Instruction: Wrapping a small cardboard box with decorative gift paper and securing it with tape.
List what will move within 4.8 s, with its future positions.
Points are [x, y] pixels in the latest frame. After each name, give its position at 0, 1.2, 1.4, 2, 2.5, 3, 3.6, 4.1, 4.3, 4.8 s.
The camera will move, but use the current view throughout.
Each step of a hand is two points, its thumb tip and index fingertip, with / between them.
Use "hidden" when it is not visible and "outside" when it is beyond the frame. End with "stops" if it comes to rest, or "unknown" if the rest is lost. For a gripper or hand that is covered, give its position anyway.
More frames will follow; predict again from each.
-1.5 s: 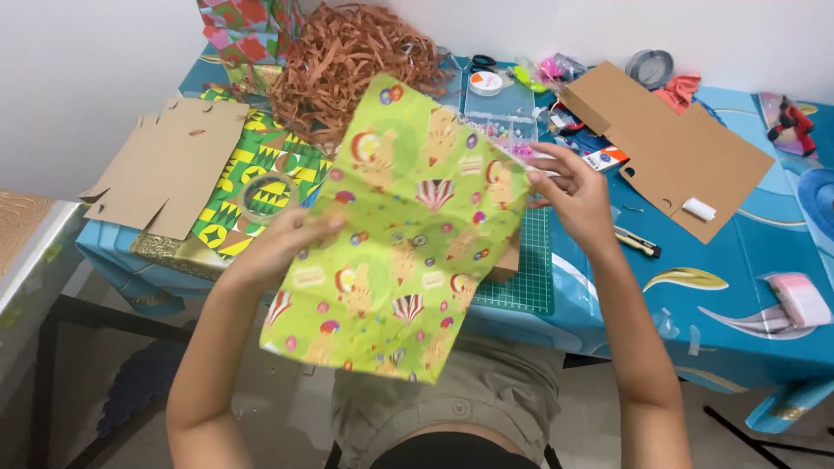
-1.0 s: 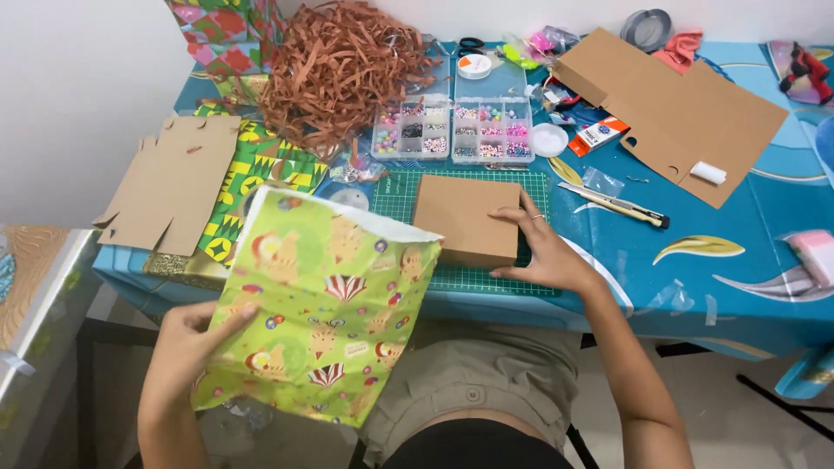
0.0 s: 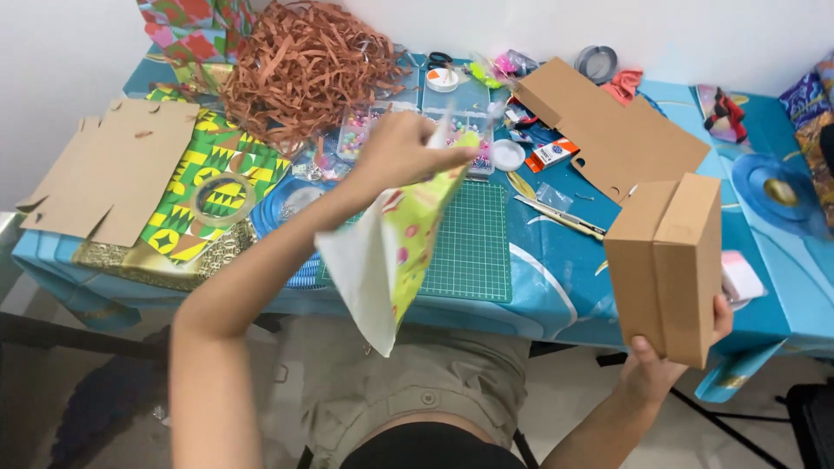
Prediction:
light green patterned wrapping paper: [397, 234] [424, 274] [438, 271] [434, 273] [437, 275] [437, 275] [435, 272] [429, 269] [425, 265] [427, 261]
small brown cardboard box: [665, 267] [499, 256] [471, 274] [459, 248] [441, 258] [440, 258] [439, 252] stops
left hand: [475, 153]/[434, 169] [291, 242]/[291, 254] [294, 241]/[290, 248] [291, 247]/[290, 253] [289, 247]/[288, 251] [288, 249]/[290, 254] [285, 239]/[285, 251] [279, 232]/[283, 244] [263, 202]/[307, 207] [344, 205]/[372, 192]
right hand: [639, 337]/[720, 299] [517, 326]/[546, 251] [522, 300]/[492, 251] [463, 294]/[441, 253] [463, 305]/[421, 273] [456, 304]/[419, 273] [443, 303]/[415, 265] [435, 300]/[410, 263] [434, 300]/[412, 262] [444, 297]/[429, 243]

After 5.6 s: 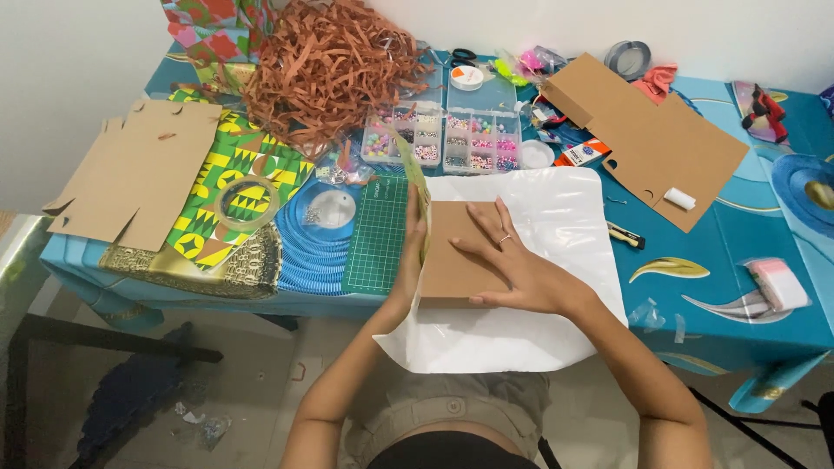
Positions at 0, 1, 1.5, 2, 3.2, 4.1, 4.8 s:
left hand: [423, 222]/[412, 183] [455, 238]/[454, 201] [442, 340]/[473, 300] [387, 272]/[424, 263] [460, 216]/[454, 186] [496, 240]/[499, 208] [508, 254]/[513, 224]
right hand: [468, 304]/[453, 248] [469, 311]/[451, 241] [466, 297]/[450, 233] [462, 309]/[456, 224] [467, 305]/[487, 201] [470, 316]/[502, 213] [597, 246]/[609, 254]

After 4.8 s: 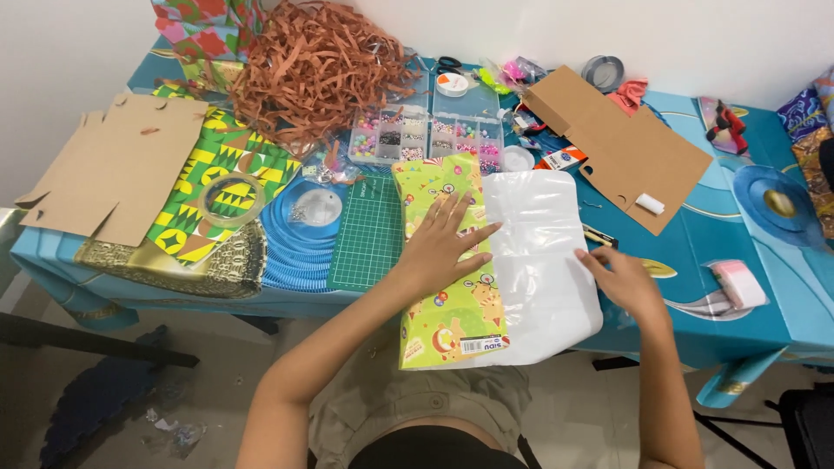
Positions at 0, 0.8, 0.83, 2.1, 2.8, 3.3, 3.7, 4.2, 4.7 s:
light green patterned wrapping paper: [489, 266] [493, 264] [494, 265] [483, 266] [463, 268] [465, 265] [461, 266] stops
left hand: [494, 254]/[498, 225] [498, 258]/[485, 211] [499, 258]/[484, 211] [501, 263]/[486, 208] [478, 222]/[474, 195] [467, 215]/[450, 198] [464, 214]/[446, 198] [463, 214]/[446, 198] [469, 217]/[453, 195]
right hand: [578, 248]/[588, 256] [578, 196]/[546, 199] [575, 194]/[543, 196] [524, 212]/[513, 195] [477, 222]/[482, 187] [511, 175]/[506, 143] [493, 187]/[484, 180] [497, 184]/[467, 157] [481, 178]/[491, 181]

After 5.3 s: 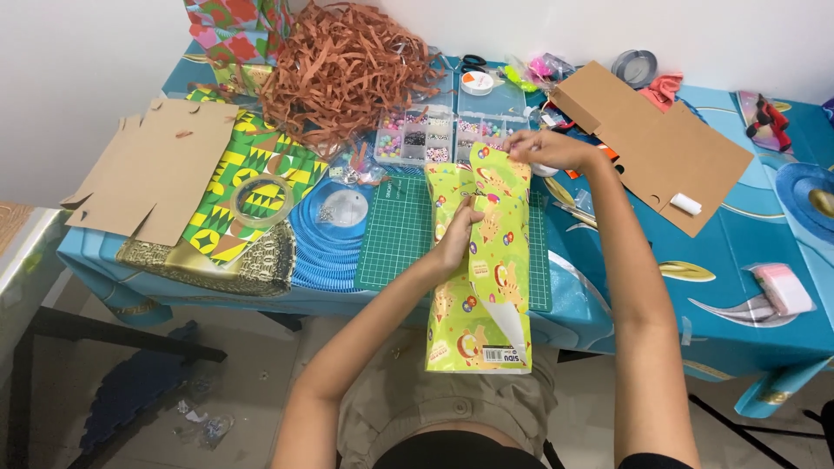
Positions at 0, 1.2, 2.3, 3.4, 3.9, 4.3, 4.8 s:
left hand: [483, 213]/[468, 195] [403, 197]/[426, 178] [510, 151]/[504, 146] [452, 393]/[457, 370] [437, 245]/[435, 215] [437, 232]/[428, 202] [426, 299]/[461, 293]
right hand: [505, 158]/[505, 169] [465, 275]/[473, 211] [460, 265]/[464, 218] [461, 278]/[472, 226] [452, 280]/[462, 227] [444, 269]/[447, 218] [449, 273]/[446, 219]

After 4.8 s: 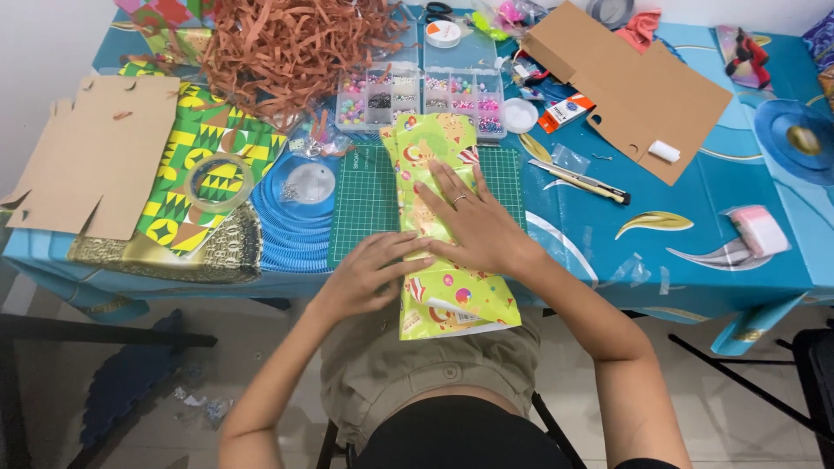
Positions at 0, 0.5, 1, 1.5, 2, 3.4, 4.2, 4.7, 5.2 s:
light green patterned wrapping paper: [448, 228] [447, 226] [447, 225] [444, 222] [444, 219] [443, 213] [440, 216] [441, 208] [436, 209]
left hand: [401, 274]/[435, 264] [410, 293]/[433, 288] [421, 306]/[444, 298] [419, 306]/[445, 297] [421, 285]/[439, 287] [421, 295]/[424, 289] [406, 307]/[413, 290] [429, 296]/[429, 273] [434, 298]/[428, 287]
right hand: [420, 246]/[413, 188] [416, 245]/[413, 187] [420, 238]/[413, 188] [504, 279]/[466, 287] [483, 285]/[473, 286] [498, 299]/[478, 290] [486, 301]/[478, 287] [465, 301]/[458, 291] [455, 300]/[450, 294]

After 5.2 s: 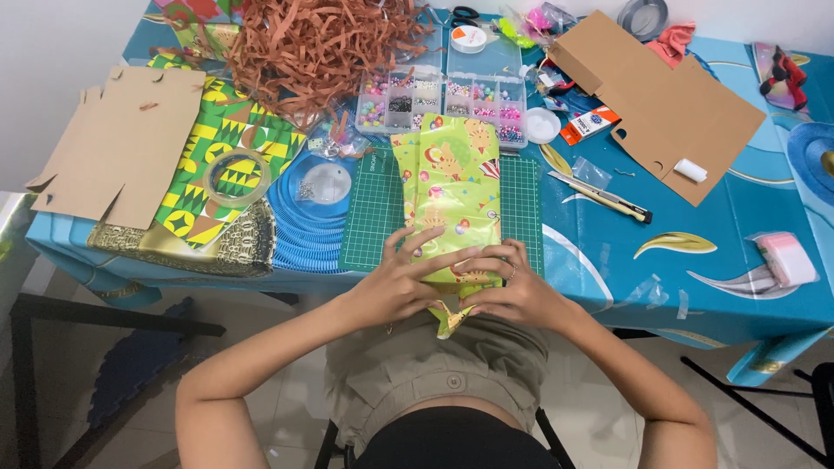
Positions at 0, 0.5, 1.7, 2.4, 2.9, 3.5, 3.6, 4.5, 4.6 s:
left hand: [445, 308]/[439, 297] [449, 310]/[438, 301] [449, 295]/[459, 286] [446, 286]/[467, 285] [439, 279]/[467, 287] [439, 279]/[462, 283] [440, 276]/[459, 279] [435, 310]/[422, 306] [435, 314]/[424, 316]
right hand: [466, 313]/[461, 306] [462, 313]/[465, 304] [447, 294]/[457, 290] [456, 277]/[459, 264] [470, 277]/[462, 267] [463, 306]/[448, 303] [466, 302]/[462, 288] [439, 267]/[434, 244] [440, 267]/[436, 242]

